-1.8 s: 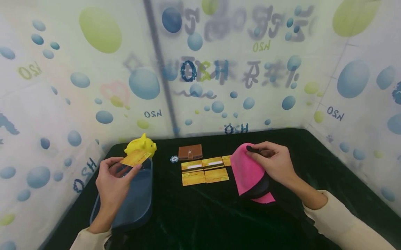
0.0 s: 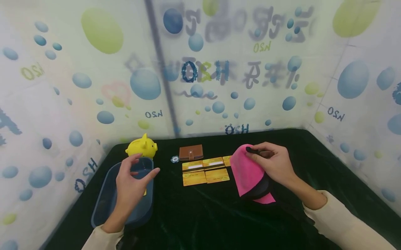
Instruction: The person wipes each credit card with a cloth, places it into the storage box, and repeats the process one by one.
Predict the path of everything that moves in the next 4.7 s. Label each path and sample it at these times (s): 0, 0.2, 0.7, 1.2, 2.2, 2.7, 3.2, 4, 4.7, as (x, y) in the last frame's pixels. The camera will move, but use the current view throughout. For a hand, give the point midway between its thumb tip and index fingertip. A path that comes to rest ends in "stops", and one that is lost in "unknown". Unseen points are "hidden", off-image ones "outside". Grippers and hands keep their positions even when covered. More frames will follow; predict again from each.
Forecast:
left hand: (145, 162) (151, 162) (170, 167) (186, 172) (203, 173) (204, 173) (205, 175) (206, 177) (206, 179)

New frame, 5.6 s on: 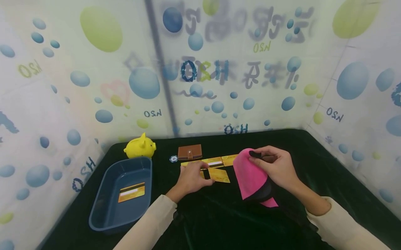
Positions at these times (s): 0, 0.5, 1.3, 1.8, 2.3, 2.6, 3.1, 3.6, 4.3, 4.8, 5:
gold credit card: (219, 175) (218, 174) (221, 168) (225, 166) (228, 165) (227, 165) (227, 165) (228, 166) (228, 169) stops
pink and black cloth: (254, 178) (254, 178) (252, 179) (251, 179) (248, 179) (247, 180) (245, 181) stops
left hand: (208, 174) (211, 172) (215, 166) (219, 166) (223, 166) (224, 166) (225, 168) (226, 168) (227, 170) stops
right hand: (250, 156) (249, 157) (247, 158) (247, 159) (244, 160) (240, 161) (237, 164) (235, 166) stops

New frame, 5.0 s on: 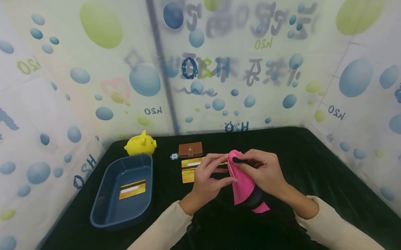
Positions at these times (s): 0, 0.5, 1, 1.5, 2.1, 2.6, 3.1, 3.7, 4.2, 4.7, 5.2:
gold credit card: (231, 169) (233, 171) (233, 174) (233, 174) (233, 174) (233, 171) (231, 168) (230, 165) (231, 162) (230, 159) (229, 159)
left hand: (230, 169) (231, 172) (231, 175) (230, 177) (228, 178) (226, 176) (223, 173) (220, 168) (218, 167) (217, 163) (217, 160)
right hand: (234, 163) (234, 162) (235, 162) (237, 161) (239, 158) (240, 157) (240, 157) (241, 157) (242, 156) stops

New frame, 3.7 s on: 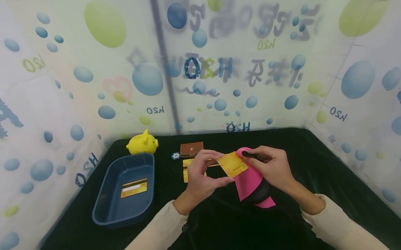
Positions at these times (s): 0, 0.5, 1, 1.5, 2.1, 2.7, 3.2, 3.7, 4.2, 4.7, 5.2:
gold credit card: (232, 165) (234, 161) (233, 159) (231, 159) (231, 160) (229, 150) (229, 150) (231, 152) (232, 154) (230, 155) (225, 156)
left hand: (222, 168) (221, 167) (219, 163) (220, 159) (218, 154) (215, 150) (217, 151) (218, 153) stops
right hand: (243, 157) (244, 156) (246, 156) (246, 155) (245, 154) (248, 152) stops

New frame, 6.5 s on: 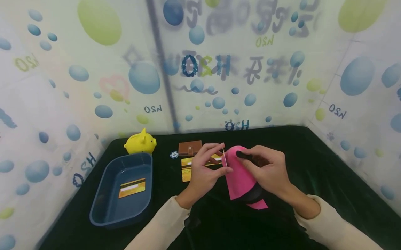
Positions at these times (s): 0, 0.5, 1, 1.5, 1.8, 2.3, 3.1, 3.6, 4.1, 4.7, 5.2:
gold credit card: (225, 157) (227, 158) (229, 162) (231, 164) (231, 166) (232, 168) (230, 170) (227, 170) (204, 153) (173, 145) (155, 143)
left hand: (224, 156) (226, 157) (228, 162) (230, 164) (231, 165) (231, 169) (229, 171) (221, 169) (202, 152) (177, 139) (160, 136)
right hand: (238, 156) (234, 162) (233, 163) (233, 162) (232, 161) (232, 162) (231, 161) (231, 160) (233, 159) stops

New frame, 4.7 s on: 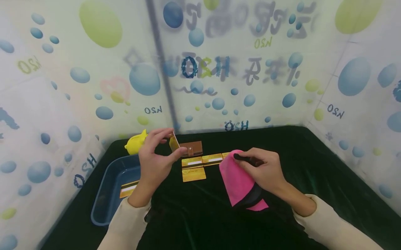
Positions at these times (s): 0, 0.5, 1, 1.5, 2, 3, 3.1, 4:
gold credit card: (174, 142) (156, 142) (144, 145) (138, 149) (133, 183) stops
left hand: (177, 139) (160, 136) (147, 141) (141, 146) (141, 146) (183, 158) (185, 160) (192, 170)

